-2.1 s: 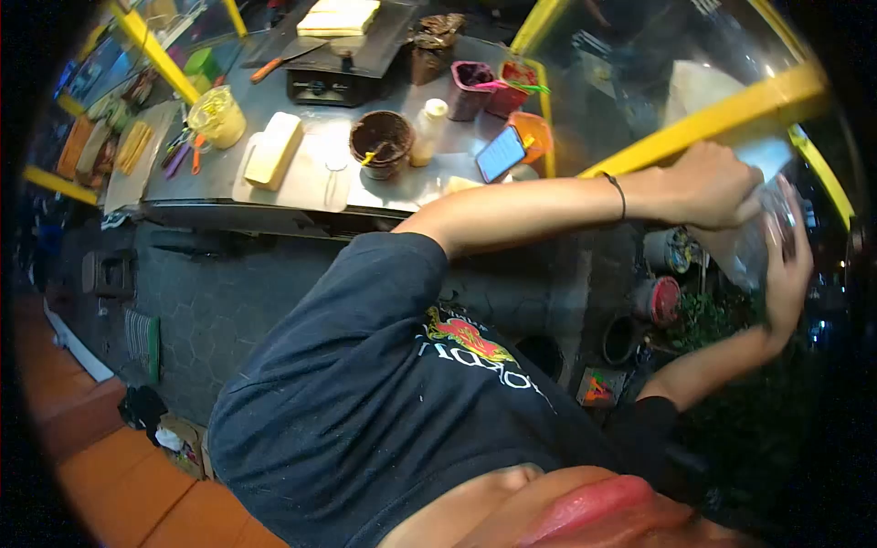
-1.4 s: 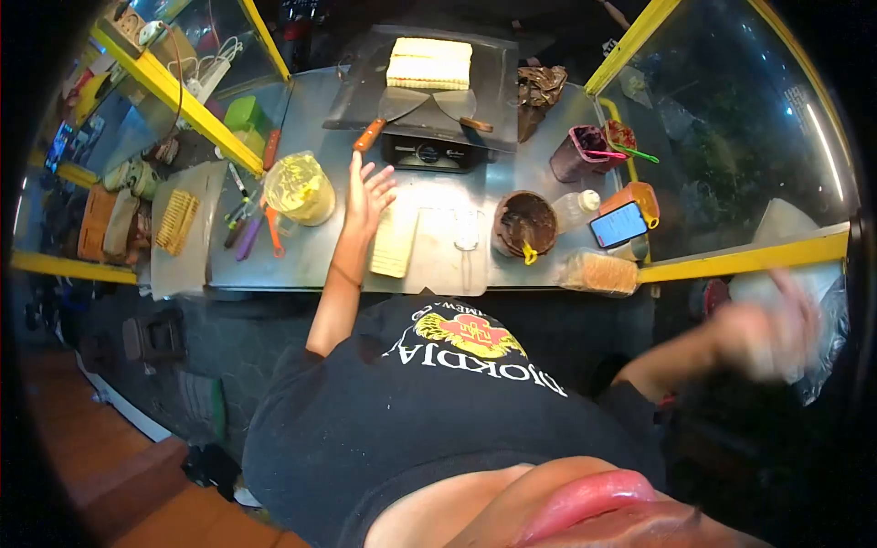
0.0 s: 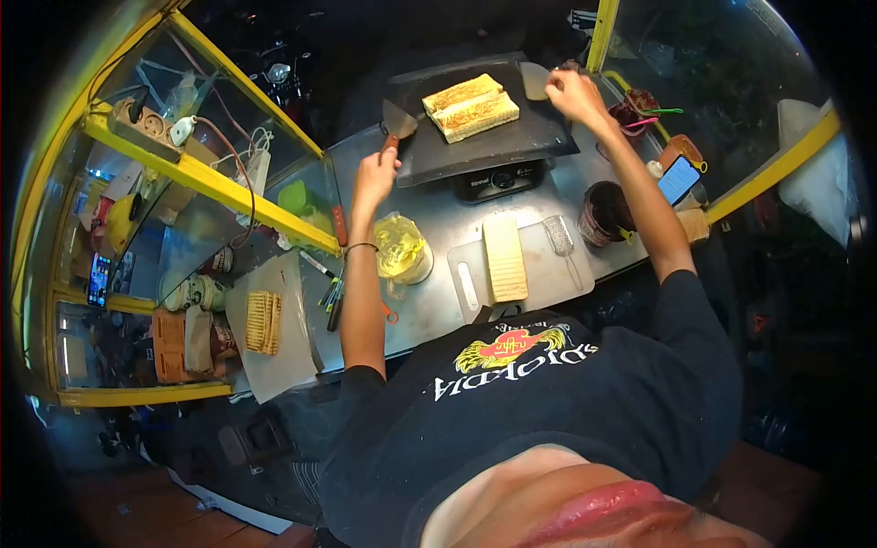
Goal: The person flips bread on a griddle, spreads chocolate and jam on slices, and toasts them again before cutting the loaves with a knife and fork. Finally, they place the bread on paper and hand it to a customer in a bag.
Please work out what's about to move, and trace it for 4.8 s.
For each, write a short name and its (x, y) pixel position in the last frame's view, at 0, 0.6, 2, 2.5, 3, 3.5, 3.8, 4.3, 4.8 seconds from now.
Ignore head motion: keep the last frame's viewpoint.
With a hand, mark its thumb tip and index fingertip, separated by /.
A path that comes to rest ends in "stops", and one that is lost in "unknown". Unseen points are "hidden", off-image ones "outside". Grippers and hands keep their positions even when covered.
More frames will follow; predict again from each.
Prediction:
metal spatula with orange handle: (395, 130) (444, 167) hidden hidden (455, 174) stops
metal spatula with dark handle: (544, 81) (539, 138) hidden hidden hidden hidden hidden hidden hidden
clear plastic wrapper: hidden hidden (621, 304) (610, 314) (718, 338) (819, 269) hidden hidden hidden
left hand: (392, 144)/(396, 163) (447, 177)/(464, 185) (507, 259)/(486, 236) (526, 258)/(504, 240) (719, 343)/(723, 304) (832, 276)/(831, 250) (828, 172)/(818, 175) unknown
right hand: (549, 84)/(549, 80) (561, 129)/(558, 130) (627, 290)/(637, 285) (623, 318)/(624, 320) (740, 347)/(737, 336) (837, 283)/(841, 271) unknown

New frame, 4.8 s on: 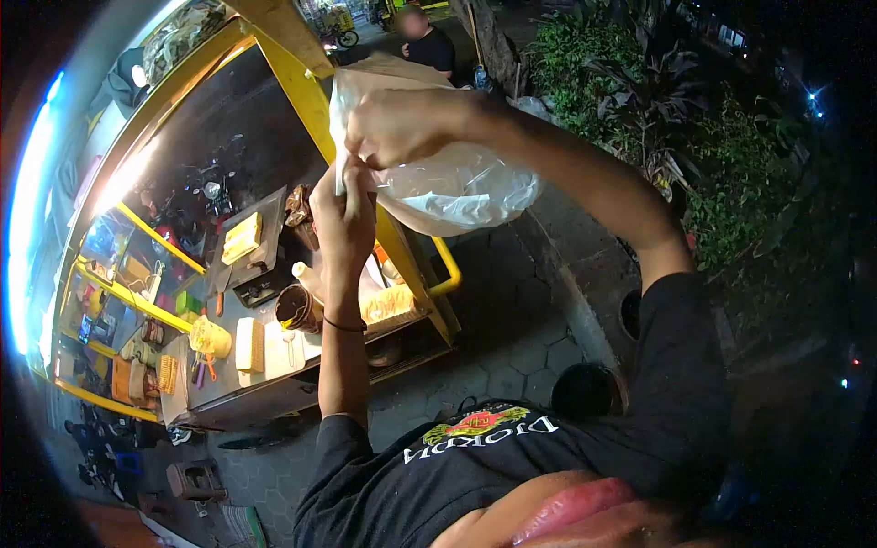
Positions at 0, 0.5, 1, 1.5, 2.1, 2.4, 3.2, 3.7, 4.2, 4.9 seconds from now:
large white plastic trash bag: (438, 162) (427, 166) (266, 250) stops
pale ridged bread loaf: (249, 344) (249, 344) (249, 344) (249, 344) (252, 343) (251, 345) (244, 400) (289, 478) (283, 451) (234, 370)
left hand: (353, 155)/(369, 169) (340, 152)/(362, 176) (331, 237)/(345, 257) (257, 364)/(267, 369) (254, 339)/(232, 327) (233, 351)/(227, 331) (222, 345)/(234, 352) (254, 438)/(280, 457) (266, 405)/(277, 427) (215, 369)/(227, 350)
right hand: (375, 159)/(361, 154) (362, 156)/(353, 165) (395, 191)/(363, 169) (419, 405)/(417, 399) (346, 407)/(349, 404) (250, 351)/(260, 335) (226, 420)/(236, 400) (265, 481)/(293, 472) (268, 474)/(285, 460) (217, 379)/(232, 367)

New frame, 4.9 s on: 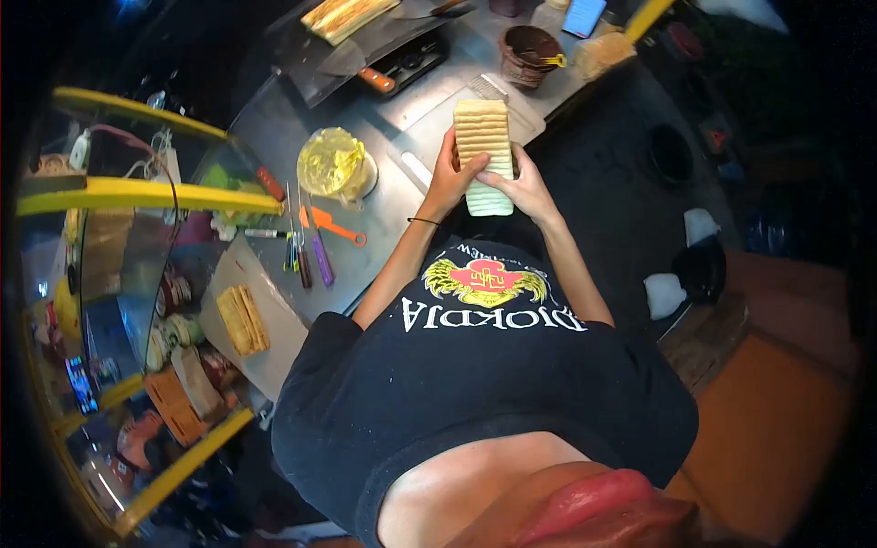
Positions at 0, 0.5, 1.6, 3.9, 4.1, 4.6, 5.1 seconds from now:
pale ridged bread loaf: (484, 155) (483, 118) (449, 146) stops
left hand: (483, 151)/(469, 121) (484, 115)/(443, 96) (462, 127)/(425, 111) unknown
right hand: (483, 174)/(493, 143) (508, 132)/(483, 94) (552, 62)/(543, 53) unknown

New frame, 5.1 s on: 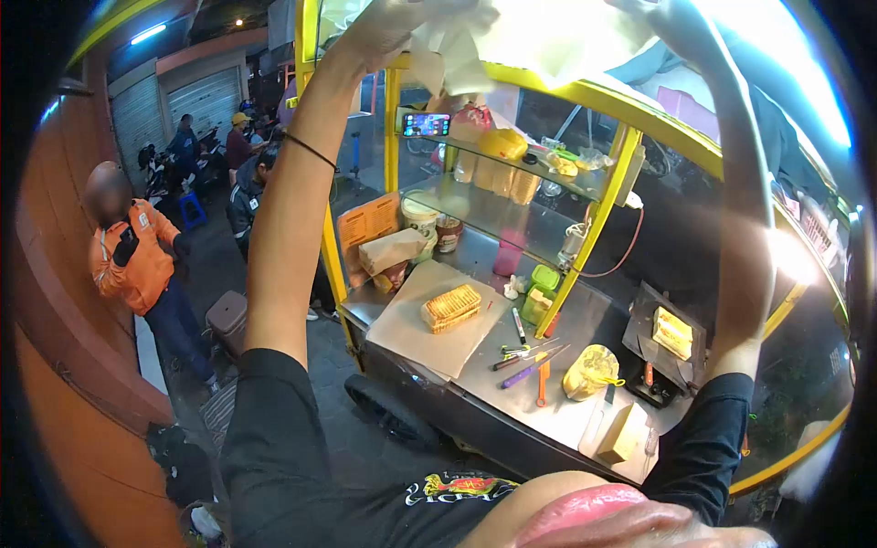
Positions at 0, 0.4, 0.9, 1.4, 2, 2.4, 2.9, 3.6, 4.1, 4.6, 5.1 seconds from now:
small white plastic carrier bag: (528, 38) (498, 118) (310, 303) (302, 268) (266, 284) (292, 284) (223, 276) (172, 267) (170, 252) (185, 266) (196, 288)
brown paper-wrapped package: (392, 251) (392, 251) (392, 251) (392, 251) (410, 267) (372, 330) (256, 306) hidden hidden hidden hidden
left hand: (466, 3)/(486, 6) (308, 75)/(325, 63) (333, 309)/(333, 301) (291, 300)/(287, 286) (258, 298)/(259, 300) (287, 296)/(284, 296) (225, 291)/(232, 295) (168, 264)/(171, 265) (171, 243)/(171, 243) (166, 253)/(166, 252) (255, 316)/(267, 318)
right hand: (669, 25)/(647, 9) (627, 51)/(619, 33) (341, 317)/(352, 317) (350, 264)/(339, 248) (412, 262)/(410, 264) (381, 316)/(371, 324) (251, 285)/(244, 305) (189, 262)/(180, 259) (174, 243)/(171, 238) (181, 259)/(179, 257) (239, 333)/(241, 331)

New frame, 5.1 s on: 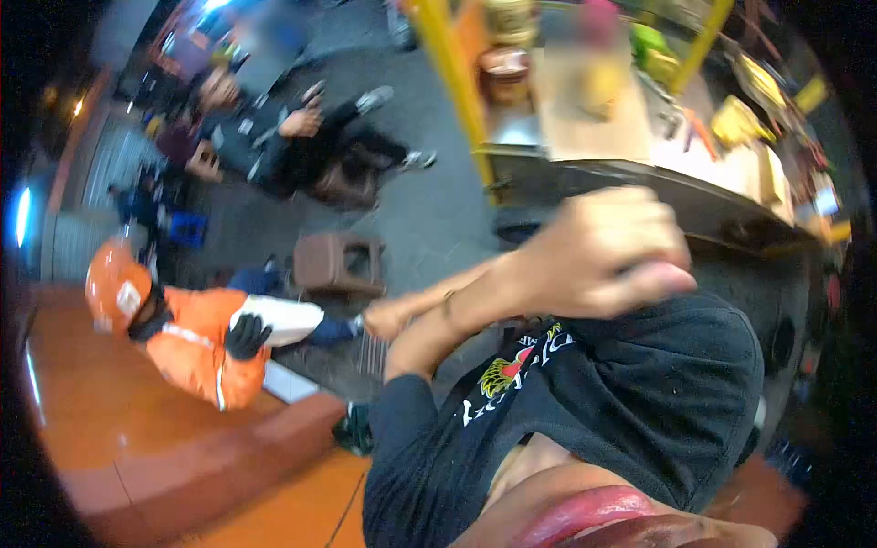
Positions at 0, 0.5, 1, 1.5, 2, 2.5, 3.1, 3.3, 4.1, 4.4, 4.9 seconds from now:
toasted bread loaf: (762, 79) (762, 79) (762, 79) (762, 79) (762, 79) (762, 79) (788, 86) (796, 92) (789, 81) (796, 86) (803, 93)
metal spatula with orange handle: hidden hidden (783, 117) (783, 117) (783, 117) (787, 111) (778, 81) (780, 78) (782, 71) (784, 64) (783, 57)
metal spatula with dark handle: hidden hidden (808, 133) (808, 133) (808, 133) (804, 128) (806, 102) (807, 126) (788, 92) hidden (811, 112)
right hand: (382, 294)/(380, 290) (723, 324)/(721, 321) (769, 267)/(765, 264) (793, 247)/(785, 242) (843, 201)/(836, 194) (817, 133)/(813, 133) unknown

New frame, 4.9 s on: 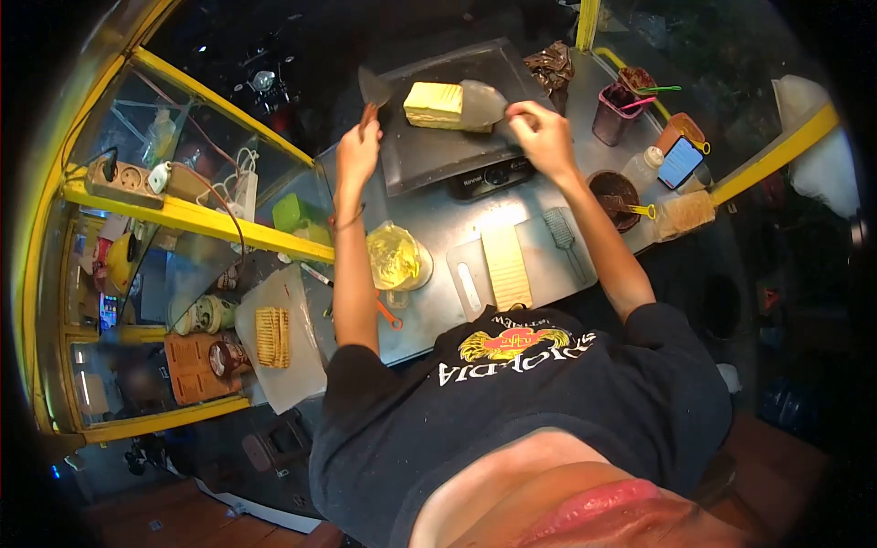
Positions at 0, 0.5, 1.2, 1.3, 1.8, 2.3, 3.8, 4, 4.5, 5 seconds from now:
toasted bread loaf: (447, 105) (447, 105) (455, 109) (457, 108) (493, 106) (458, 108) stops
metal spatula with orange handle: (371, 101) (405, 121) (397, 122) (406, 118) (437, 129) (448, 180) (462, 175) stops
metal spatula with dark handle: (495, 107) (519, 130) (516, 125) (496, 125) (532, 119) (535, 133) stops
round tub of chocolate spread: (611, 201) (611, 201) (611, 201) (611, 201) (611, 201) (611, 201) (613, 215) (615, 221) (605, 223) (602, 221)
yellow-handled spreader: (637, 210) (637, 210) (637, 210) (637, 210) (637, 210) hidden (625, 228) (630, 235) (645, 233) (653, 248)
left hand: (377, 119)/(381, 133) (407, 137)/(405, 153) (385, 139)/(389, 155) (399, 137)/(395, 149) (431, 153)/(424, 169) (432, 201)/(456, 203) (624, 239)/(601, 204) (627, 239)/(597, 211) (620, 241)/(588, 216) (619, 241)/(585, 213)
right hand: (516, 114)/(514, 108) (534, 120)/(529, 122) (526, 132)/(526, 128) (504, 139)/(505, 134) (543, 137)/(540, 128) (588, 158)/(588, 152) (631, 219)/(632, 237) (635, 230)/(634, 242) (654, 231)/(657, 246) (662, 246)/(665, 262)

